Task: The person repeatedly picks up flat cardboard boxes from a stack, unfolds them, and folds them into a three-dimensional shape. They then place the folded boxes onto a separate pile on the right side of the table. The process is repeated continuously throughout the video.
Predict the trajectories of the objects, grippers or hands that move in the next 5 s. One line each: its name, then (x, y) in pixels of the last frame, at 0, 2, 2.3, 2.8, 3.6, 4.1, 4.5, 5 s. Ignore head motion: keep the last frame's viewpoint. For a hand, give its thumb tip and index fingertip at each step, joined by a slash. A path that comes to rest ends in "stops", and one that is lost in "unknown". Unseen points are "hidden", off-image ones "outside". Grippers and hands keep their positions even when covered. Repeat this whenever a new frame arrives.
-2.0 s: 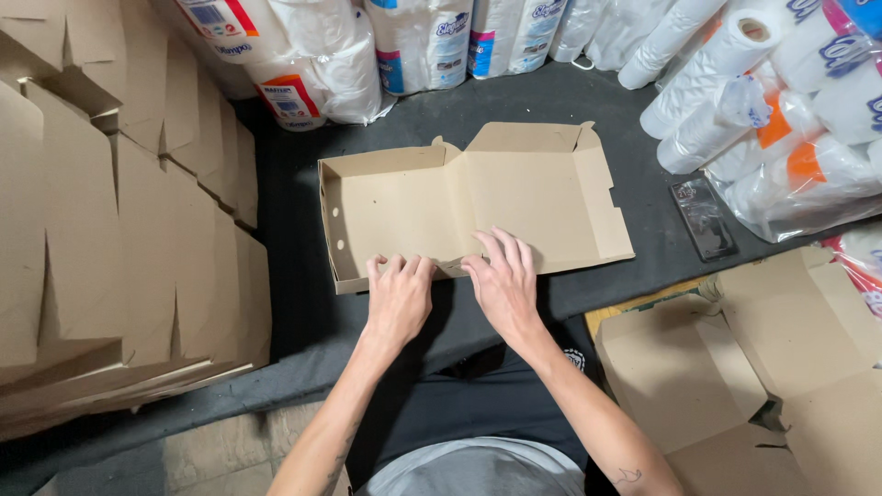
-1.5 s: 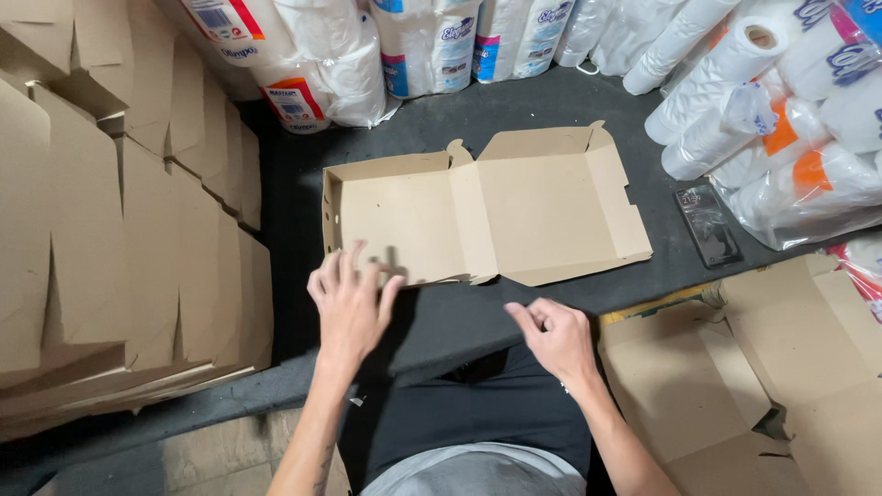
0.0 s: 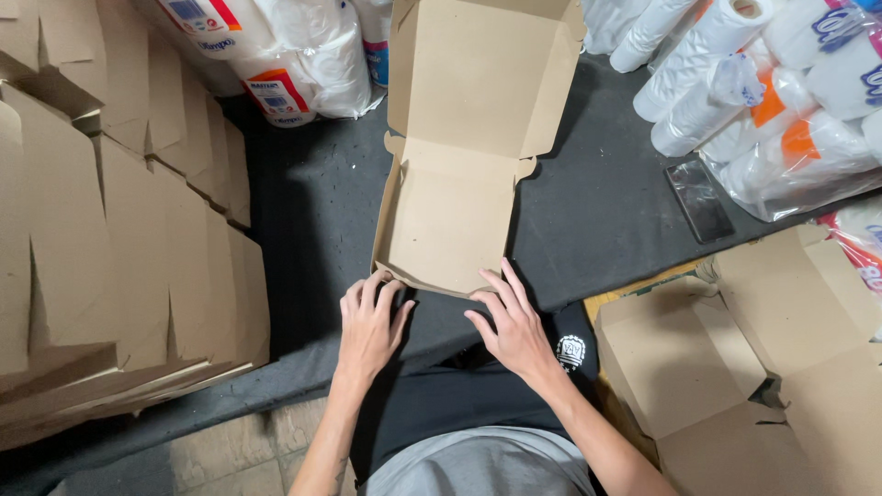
brown cardboard box: (462, 154) (706, 407) stops
brown cardboard box: (14, 237) (14, 237) outside outside (437, 273) (476, 282) (486, 279) (428, 247)
left hand: (410, 301)/(400, 284) (74, 395)/(20, 444) outside outside (507, 353)/(495, 348) (527, 361)/(502, 350) (524, 363)/(466, 358) (425, 317)/(397, 289)
right hand: (467, 310)/(476, 297) (640, 382)/(652, 366) (529, 347)/(527, 348) (364, 357)/(353, 327) (511, 299)/(527, 261) (543, 299)/(538, 269) (553, 305)/(565, 272) (553, 279)/(573, 252)

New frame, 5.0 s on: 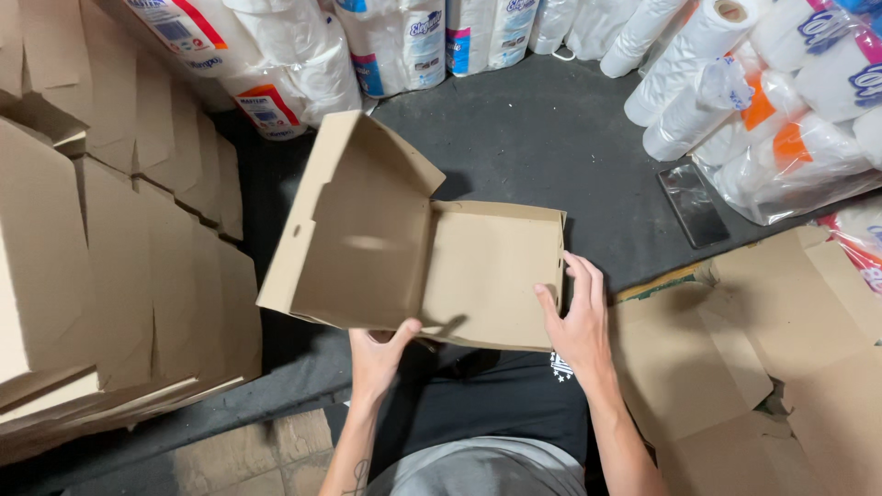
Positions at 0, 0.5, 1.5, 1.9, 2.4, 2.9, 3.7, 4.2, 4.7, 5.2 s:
brown cardboard box: (420, 255) (436, 259) (499, 228) (505, 223) (509, 222) (457, 252) (453, 213) (446, 215) stops
left hand: (418, 326)/(390, 298) (455, 339)/(406, 304) (397, 336)/(379, 304) (394, 334)/(387, 303) (345, 320)/(348, 308) (355, 303)/(374, 291) (493, 293)/(483, 293) (404, 287)/(405, 271) (403, 278)/(398, 279) (386, 286)/(381, 283)
right hand: (545, 286)/(564, 258) (490, 333)/(489, 330) (415, 311)/(418, 297) (406, 301)/(417, 301) (438, 308)/(430, 301) (539, 303)/(519, 301) (525, 318)/(528, 314) (613, 290)/(606, 284) (433, 275)/(437, 275) (462, 293)/(466, 291)

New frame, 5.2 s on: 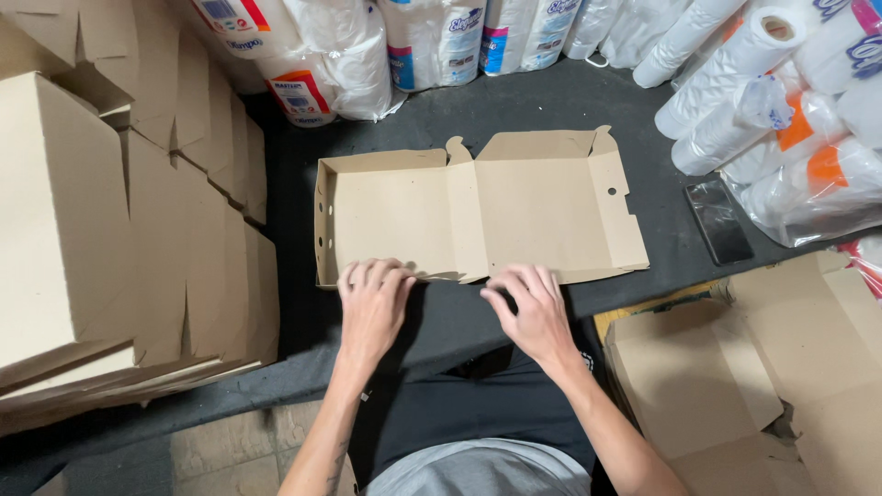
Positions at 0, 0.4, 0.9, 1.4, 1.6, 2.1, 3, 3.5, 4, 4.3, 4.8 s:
brown cardboard box: (475, 214) (478, 211) (474, 156) (479, 156) (489, 156) (613, 196) (746, 453) stops
brown cardboard box: (50, 220) (50, 220) (50, 220) (50, 220) (50, 220) (50, 220) (50, 220) (50, 220) outside (37, 290) (408, 267)
left hand: (412, 281)/(407, 277) (348, 300)/(340, 307) (492, 345)/(478, 303) (446, 314)/(430, 287) (419, 308)/(405, 286) (539, 397)/(542, 380) (513, 368)/(521, 365) (270, 349)/(255, 365) outside (96, 421)/(22, 448) (443, 408)/(442, 394)
right hand: (488, 293)/(492, 291) (565, 264)/(565, 262) (519, 275)/(528, 253) (501, 306)/(509, 293) (519, 319)/(546, 310) (621, 332)/(606, 331) outside (640, 382)/(648, 367) (496, 364)/(494, 367) (442, 378)/(435, 375) (478, 331)/(476, 284)

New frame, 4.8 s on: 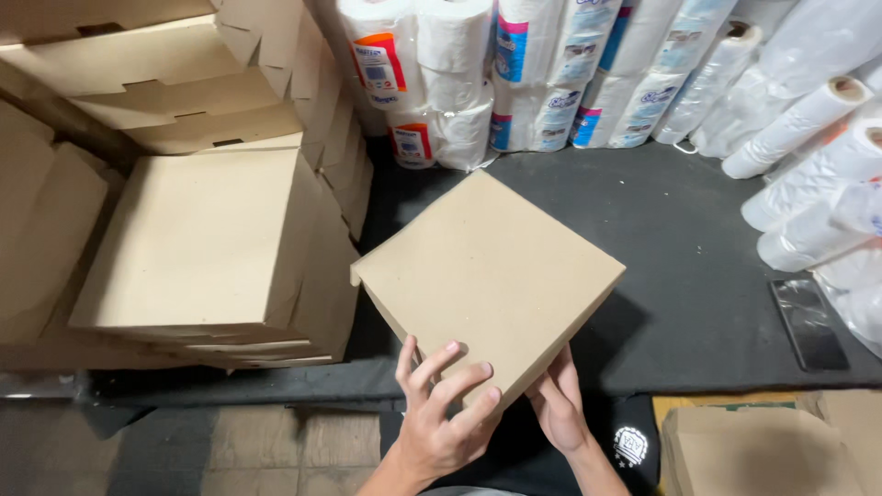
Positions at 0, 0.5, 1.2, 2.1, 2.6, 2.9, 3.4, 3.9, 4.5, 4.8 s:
brown cardboard box: (485, 282) (542, 320) (568, 298) (517, 295) (520, 296) (515, 290) (596, 293) (603, 289) (607, 295) (574, 300)
left hand: (494, 413)/(495, 398) (558, 405)/(539, 368) (517, 367)/(490, 304) (508, 369)/(476, 325) (514, 366)/(471, 324) (501, 358)/(457, 320) (470, 364)/(412, 322) (470, 371)/(472, 345) (466, 354)/(469, 352) (411, 319)/(439, 309)
right hand: (531, 364)/(536, 322) (586, 374)/(616, 343) (623, 354)/(645, 321) (545, 368)/(545, 371) (543, 367)/(544, 374) (555, 366)/(548, 363) (628, 362)/(624, 373) (498, 357)/(505, 356) (508, 357)/(508, 354) (517, 397)/(513, 395)

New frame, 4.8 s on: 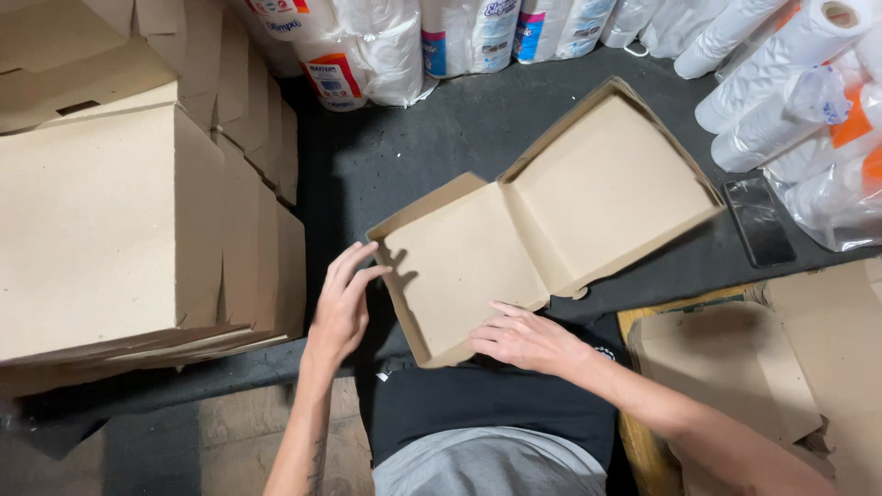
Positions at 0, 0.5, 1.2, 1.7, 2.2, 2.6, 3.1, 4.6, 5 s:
brown cardboard box: (531, 234) (518, 195) (536, 196) (529, 195) (526, 208) (524, 207) (507, 213) (499, 158) (510, 149)
left hand: (360, 282)/(389, 267) (482, 288)/(484, 249) (543, 284)/(523, 262) (508, 267)/(505, 246) (459, 256)/(466, 245) (458, 255)/(456, 252) (379, 275)/(373, 279) (427, 303)/(436, 282) (445, 300)/(462, 287)
right hand: (485, 341)/(480, 339) (601, 269)/(599, 267) (591, 316)/(598, 319) (646, 330)/(652, 325) (496, 264)/(498, 261) (500, 267)/(502, 267) (600, 270)/(591, 281) (531, 271)/(531, 255) (545, 301)/(544, 298)

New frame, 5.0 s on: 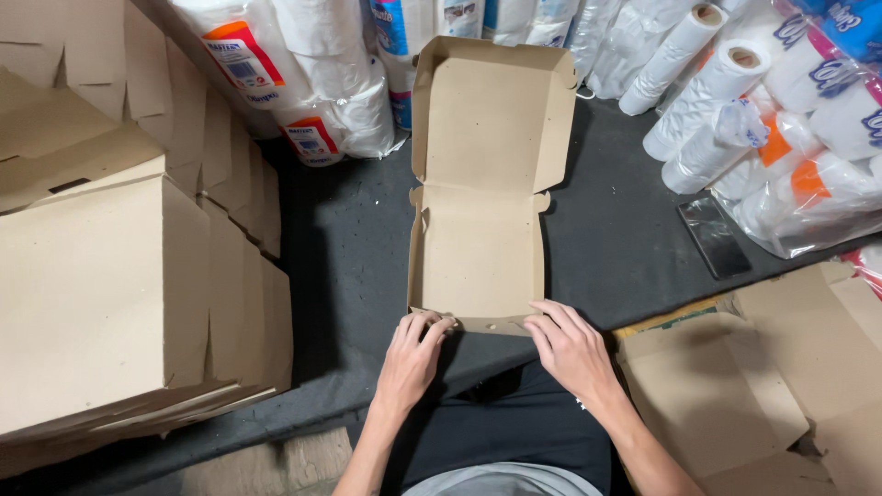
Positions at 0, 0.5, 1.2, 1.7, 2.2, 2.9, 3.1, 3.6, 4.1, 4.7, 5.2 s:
brown cardboard box: (482, 190) (487, 198) (509, 219) (703, 392) (736, 470) (734, 456) (724, 451) (732, 433) stops
brown cardboard box: (94, 296) (94, 296) (94, 296) (94, 296) (94, 296) (94, 296) (94, 296) (94, 296) (94, 296) (132, 276) (327, 264)
left hand: (435, 336)/(450, 322) (432, 342)/(435, 319) (521, 393)/(527, 390) (577, 441)/(592, 437) (540, 423)/(551, 410) (457, 349)/(450, 352) (441, 357)/(436, 351) (372, 410)/(354, 387) (120, 403)/(83, 410) (125, 391)/(12, 392) (354, 385)/(348, 369)
right hand: (530, 329)/(529, 327) (532, 350)/(530, 344) (580, 363)/(584, 392) outside outside (795, 477)/(840, 475) (777, 463)/(807, 458) (681, 446)/(754, 423) (643, 378)/(652, 358) (476, 372)/(467, 364) (406, 336)/(399, 296)

